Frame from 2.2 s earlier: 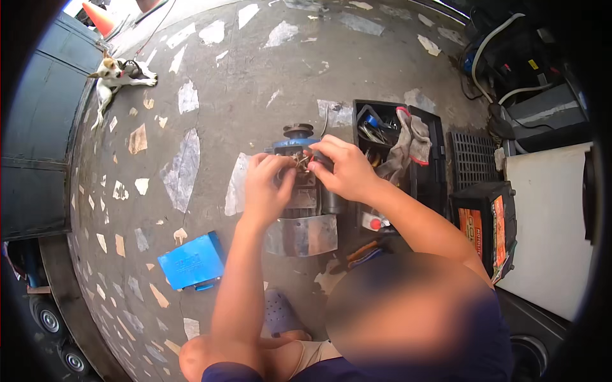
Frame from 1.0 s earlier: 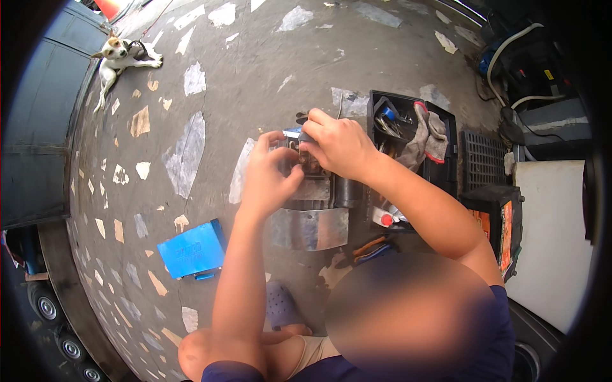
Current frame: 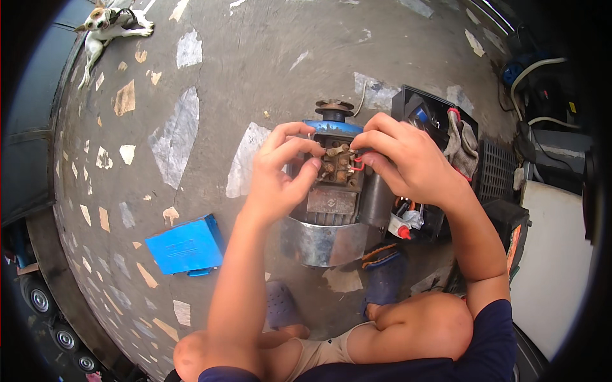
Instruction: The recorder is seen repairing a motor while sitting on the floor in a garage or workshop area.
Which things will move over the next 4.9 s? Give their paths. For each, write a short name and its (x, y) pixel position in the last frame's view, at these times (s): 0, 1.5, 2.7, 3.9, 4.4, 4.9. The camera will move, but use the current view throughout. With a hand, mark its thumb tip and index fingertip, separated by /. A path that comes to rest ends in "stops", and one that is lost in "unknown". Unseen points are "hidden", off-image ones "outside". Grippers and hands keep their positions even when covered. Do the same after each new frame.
red-handled cutting tool: hidden (400, 162) (386, 172) (349, 133) (343, 149) (349, 151)
off-white motor lead wire: (325, 153) (327, 152) (298, 142) (303, 145) (311, 145) (313, 144)
left hand: (317, 164)/(319, 152) (301, 174)/(308, 166) (296, 150)/(275, 148) (319, 162)/(312, 151) (325, 164)/(318, 156) (330, 167)/(321, 157)
right hand: (369, 161)/(363, 147) (387, 165)/(389, 157) (383, 179)/(377, 162) (334, 153)/(328, 141) (340, 155)/(339, 147) (343, 158)/(343, 149)

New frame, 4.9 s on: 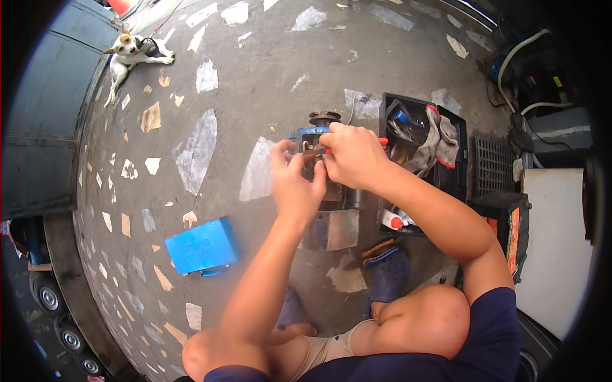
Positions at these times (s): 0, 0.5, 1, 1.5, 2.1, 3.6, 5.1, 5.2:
red-handled cutting tool: (335, 150) (331, 154) (347, 155) (349, 155) (344, 161) (344, 152) (333, 144) (333, 144)
off-white motor lead wire: (306, 147) (306, 147) (315, 150) (325, 150) hidden (313, 146) (318, 149) (318, 149)
left hand: (320, 165)/(312, 157) (322, 164)/(313, 161) (317, 160)/(311, 151) (322, 155)/(320, 148) (316, 157)/(319, 146) (309, 153)/(308, 147) (315, 153)/(311, 149) (316, 153)/(311, 149)
right hand: (330, 155)/(330, 148) (327, 160)/(330, 153) (342, 156)/(330, 146) (336, 155)/(331, 128) (341, 162)/(328, 126) (327, 160)/(324, 145) (326, 149)/(323, 142) (327, 149)/(326, 141)

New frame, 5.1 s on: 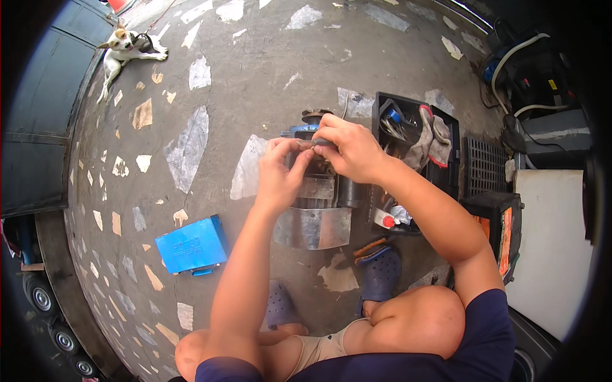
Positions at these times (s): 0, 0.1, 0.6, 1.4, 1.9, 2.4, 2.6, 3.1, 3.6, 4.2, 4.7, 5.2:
red-handled cutting tool: (327, 143) (327, 143) (341, 153) (344, 187) (335, 184) (329, 145) (325, 145) (323, 140) (330, 135) hidden hidden hidden
right hand: (320, 148)/(318, 141) (321, 148)/(320, 140) (339, 153)/(335, 141) (326, 154)/(318, 156) (323, 155)/(317, 155) (321, 149)/(319, 135) (318, 146)/(323, 139) (320, 148)/(332, 148) (318, 143)/(330, 154) (328, 168)/(330, 150) (326, 168)/(328, 150) (321, 167)/(320, 147)

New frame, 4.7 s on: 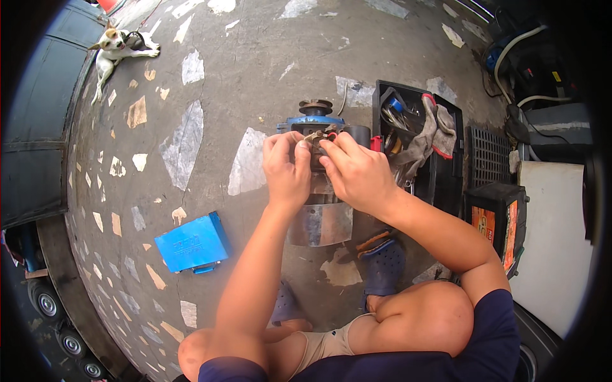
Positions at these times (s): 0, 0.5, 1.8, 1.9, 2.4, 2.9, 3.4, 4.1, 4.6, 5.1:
red-handled cutting tool: hidden hidden (322, 124) (323, 125) (331, 137) (394, 84) (339, 144) (337, 147) (336, 150) (332, 151)
left hand: (303, 143)/(303, 141) (302, 144)/(301, 141) (309, 147)/(306, 141) (309, 147)/(307, 141) (309, 146)/(307, 142) (307, 148)/(304, 142) (308, 145)/(307, 136) (314, 148)/(315, 138) (314, 144)/(312, 139) (313, 146)/(310, 140)
right hand: (324, 162)/(326, 143) (319, 160)/(318, 139) (316, 134)/(327, 142) (317, 134)/(327, 141) (318, 144)/(323, 136) (371, 87)/(374, 65) (332, 150)/(335, 139) (328, 149)/(319, 137) (337, 157)/(333, 133) (334, 157)/(329, 135)

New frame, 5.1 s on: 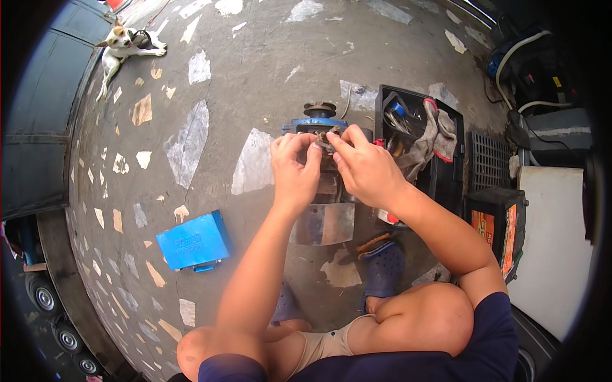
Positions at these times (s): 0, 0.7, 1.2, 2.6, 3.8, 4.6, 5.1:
red-handled cutting tool: (336, 152) (336, 151) (339, 135) hidden hidden (337, 140) (324, 142)
right hand: (337, 158)/(333, 137) (335, 156)/(329, 138) (326, 142)/(332, 136) (332, 155)/(343, 152) (323, 152)/(336, 151) (328, 145)/(328, 133) (321, 148)/(331, 143)

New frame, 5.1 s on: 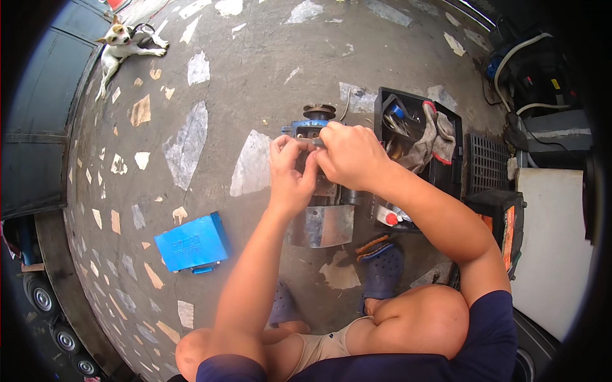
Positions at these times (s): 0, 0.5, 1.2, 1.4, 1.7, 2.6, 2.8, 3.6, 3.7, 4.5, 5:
red-handled cutting tool: (323, 144) (335, 136) (367, 180) (375, 192) (386, 210) stops
off-white motor lead wire: (312, 146) (320, 145) (319, 145) (319, 145) (317, 144) (316, 141) (316, 140) (314, 139) (319, 138) (301, 143) (299, 141)
left hand: (317, 154)/(310, 145) (316, 153)/(312, 148) (309, 157)/(317, 153) (313, 156)/(315, 151) (313, 151)/(311, 147) (309, 149)/(305, 147) (313, 151)/(312, 147) (313, 150)/(311, 143) (312, 151)/(312, 144) (301, 158)/(300, 150) (304, 159)/(303, 154)
right hand: (321, 150)/(331, 145) (334, 134)/(341, 127) (333, 154)/(329, 139) (332, 150)/(328, 141) (329, 144)/(329, 139) (325, 144)/(321, 139) (336, 150)/(329, 141) (324, 138)/(321, 130) (328, 142)/(325, 132) (332, 151)/(321, 142) (321, 148)/(315, 140)

